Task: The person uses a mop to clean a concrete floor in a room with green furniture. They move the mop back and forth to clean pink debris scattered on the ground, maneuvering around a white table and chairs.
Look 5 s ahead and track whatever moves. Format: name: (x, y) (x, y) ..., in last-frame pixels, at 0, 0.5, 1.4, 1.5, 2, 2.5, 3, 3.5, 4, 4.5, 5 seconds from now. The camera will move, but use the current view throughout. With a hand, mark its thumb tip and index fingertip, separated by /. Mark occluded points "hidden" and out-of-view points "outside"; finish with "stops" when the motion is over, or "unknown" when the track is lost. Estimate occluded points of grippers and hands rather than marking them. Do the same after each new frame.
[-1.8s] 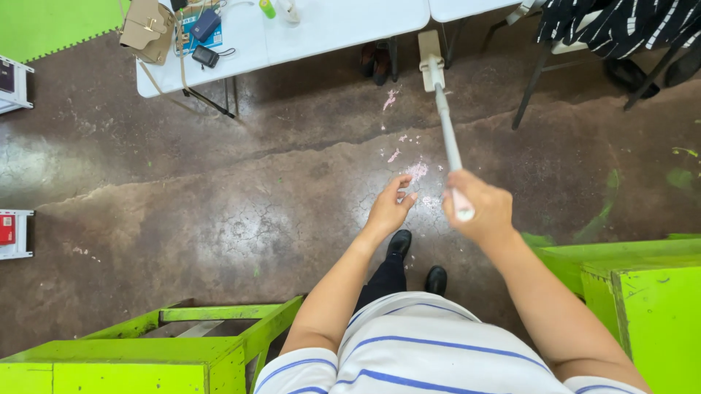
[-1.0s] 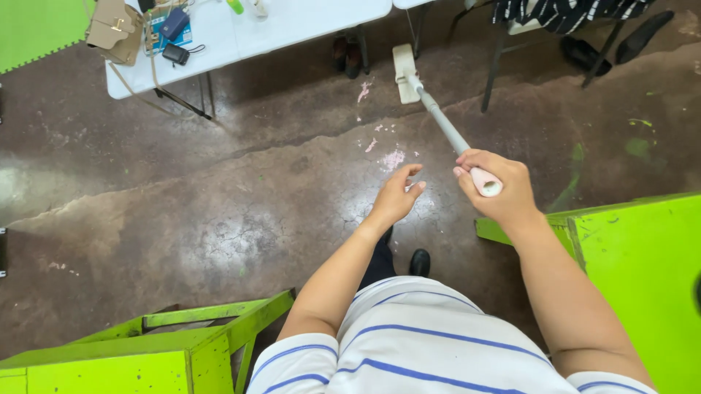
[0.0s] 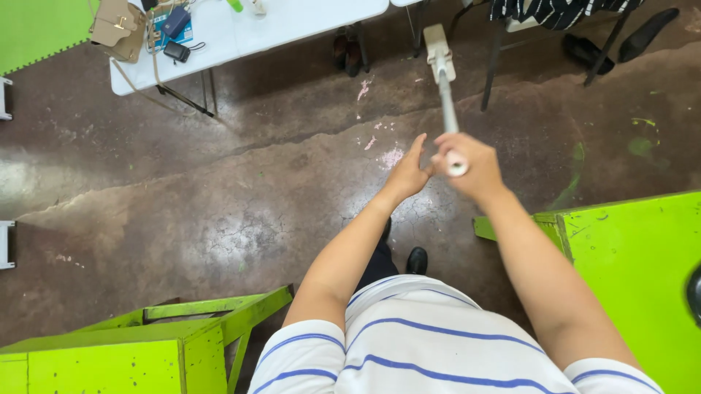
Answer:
white flat mop with grey handle: (447, 101) (473, 106) (493, 12) (480, 15) (479, 37) (500, 52) (504, 19) (495, 15) (485, 28) (476, 28) (471, 24)
left hand: (436, 168)/(424, 136) (464, 187)/(459, 157) (468, 118)/(460, 95) (463, 112)/(454, 91) (459, 131)/(453, 110) (480, 158)/(478, 132) (471, 129)/(467, 108) (464, 116)/(459, 98) (476, 116)/(473, 96) (480, 112)/(483, 70) (484, 82)/(475, 58)
right hand: (435, 157)/(443, 158) (485, 177)/(495, 165) (519, 48)/(528, 44) (491, 55)/(500, 46) (495, 99)/(506, 88) (555, 99)/(567, 101) (548, 52)/(554, 53) (516, 57)/(525, 49) (507, 86)/(511, 73) (485, 98)/(490, 83) (473, 72)/(475, 67)

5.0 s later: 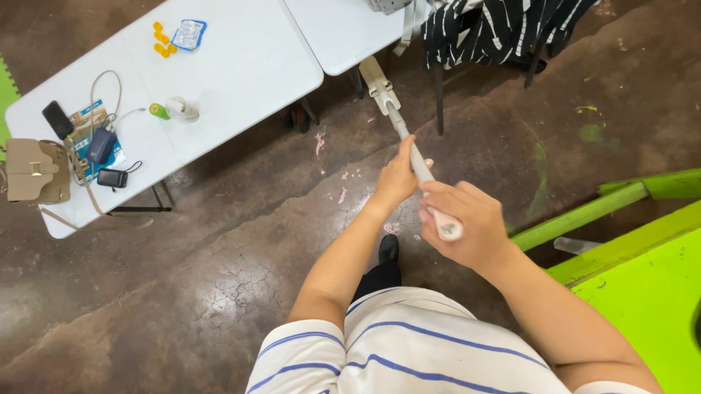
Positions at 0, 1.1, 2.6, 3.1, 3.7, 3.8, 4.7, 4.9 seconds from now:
white flat mop with grey handle: (402, 130) (413, 162) (443, 192) (436, 168) (427, 229) (420, 235) (381, 215) (377, 225)
left hand: (431, 164)/(414, 138) (433, 225)/(419, 185) (414, 223)/(420, 200) (409, 250)/(402, 223) (404, 270)/(397, 238) (401, 270)/(392, 232) (368, 258)/(370, 234) (384, 256)/(388, 231)
right hand: (420, 210)/(422, 206) (433, 238)/(439, 219) (440, 272)/(446, 266) (423, 218)/(429, 214) (396, 300)/(397, 297) (382, 304)/(391, 305) (417, 296)/(421, 276) (413, 314)/(416, 298)

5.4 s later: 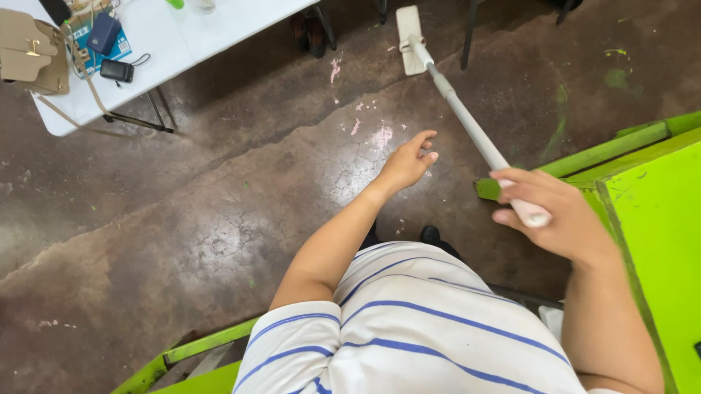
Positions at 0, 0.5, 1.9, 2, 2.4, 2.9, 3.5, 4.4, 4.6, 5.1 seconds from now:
white flat mop with grey handle: (458, 107) (471, 69) (493, 131) (496, 129) (471, 103) (466, 155) (420, 113) (377, 66) (366, 66) (373, 62)
left hand: (431, 158)/(432, 135) (465, 177)/(462, 153) (487, 187)/(479, 149) (495, 187)/(487, 147) (474, 188)/(468, 147) (506, 192)/(484, 193) (437, 189)/(442, 164) (415, 136)/(412, 130) (404, 135)/(406, 129) (415, 137)/(418, 125)
right hand: (498, 218)/(503, 200) (499, 140)/(508, 122) (527, 234)/(528, 216) (528, 225)/(528, 206) (492, 199)/(493, 182) (508, 286)/(514, 272) (433, 226)/(432, 204) (399, 169)/(396, 166) (388, 162)/(383, 164) (400, 166)/(394, 170)

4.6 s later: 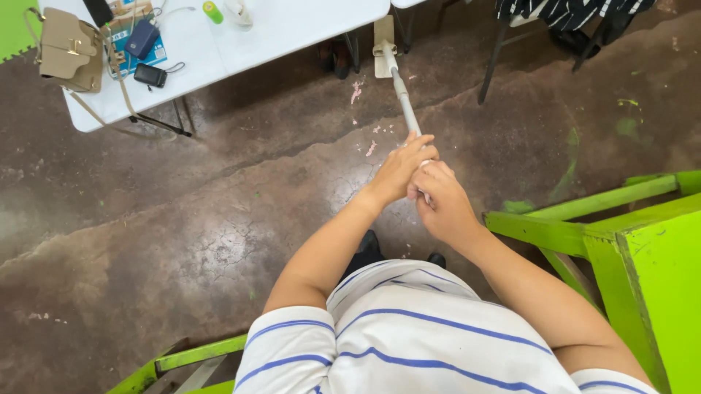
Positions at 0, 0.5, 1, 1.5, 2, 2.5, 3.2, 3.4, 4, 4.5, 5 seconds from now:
white flat mop with grey handle: (403, 97) (411, 94) (440, 75) (452, 33) (441, 49) (463, 85) (405, 264) (389, 290) (378, 228) (371, 216) (348, 223)
left hand: (432, 168)/(434, 162) (442, 170)/(446, 159) (479, 152)/(486, 144) (493, 68)/(485, 68) (474, 102)/(472, 110) (509, 143)/(506, 149) (439, 313)/(433, 316) (427, 334)/(419, 337) (415, 268)/(414, 270) (402, 247)/(401, 246) (372, 248)/(375, 236)
right hand: (416, 196)/(412, 199) (429, 202)/(424, 207) (489, 200)/(493, 200) (480, 84)/(485, 76) (471, 126)/(478, 131) (496, 186)/(502, 188) (402, 389)/(410, 388) outside (379, 333)/(385, 334) (364, 308)/(370, 303) (354, 321)/(362, 322)

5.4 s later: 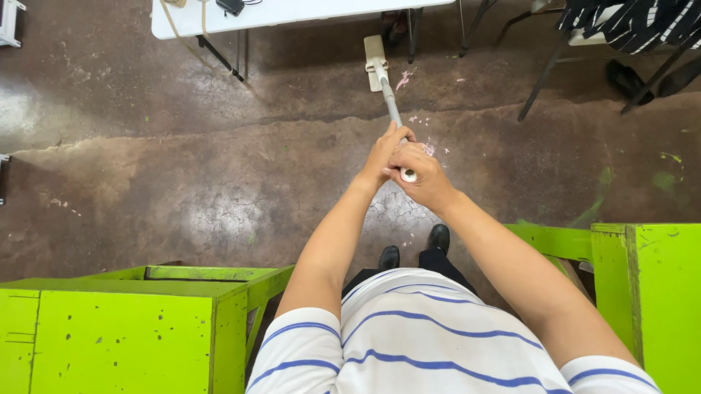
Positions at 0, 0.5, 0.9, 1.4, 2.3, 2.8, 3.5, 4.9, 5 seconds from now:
white flat mop with grey handle: (390, 102) (408, 133) (421, 128) (452, 181) (467, 290) (285, 238) (294, 229) (573, 231) (583, 222)
left hand: (414, 148)/(418, 139) (427, 185)/(433, 178) (453, 181)/(449, 180) (487, 232)/(469, 226) (500, 325)/(479, 321) (339, 268)/(333, 266) (342, 245)/(341, 238) (558, 276)/(546, 264) (571, 271)/(558, 259)
right hand: (383, 168)/(389, 169) (395, 220)/(404, 221) (430, 215)/(438, 216) (456, 287)/(459, 294) outside (288, 343)/(299, 343) (330, 297)/(334, 302) (543, 315)/(550, 311) (557, 313)/(566, 312)

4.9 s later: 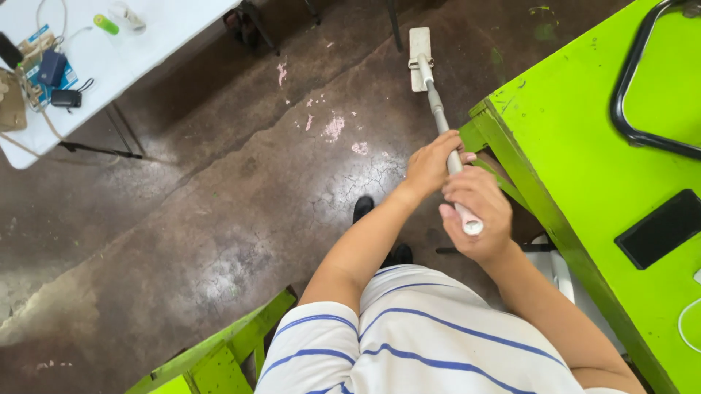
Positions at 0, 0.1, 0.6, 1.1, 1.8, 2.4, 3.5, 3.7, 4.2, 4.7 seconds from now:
white flat mop with grey handle: (440, 118) (444, 105) (466, 2) outside outside outside outside outside (476, 5) (479, 6)
left hand: (470, 159)/(459, 156) (478, 149)/(465, 145) (452, 91)/(462, 49) (429, 83)/(431, 51) (465, 73)/(463, 43) (459, 69)/(456, 46) (469, 72)/(466, 48) (474, 80)/(475, 54) (478, 87)/(478, 59) (475, 86)/(482, 53)
right hand: (438, 204)/(442, 197) (450, 195)/(457, 190) (455, 89)/(448, 87) (471, 58)/(463, 59) (479, 70)/(475, 78) (524, 4)/outside (497, 61)/(500, 37) (496, 105)/(488, 84) (500, 90)/(483, 75) (538, 109)/(515, 109)

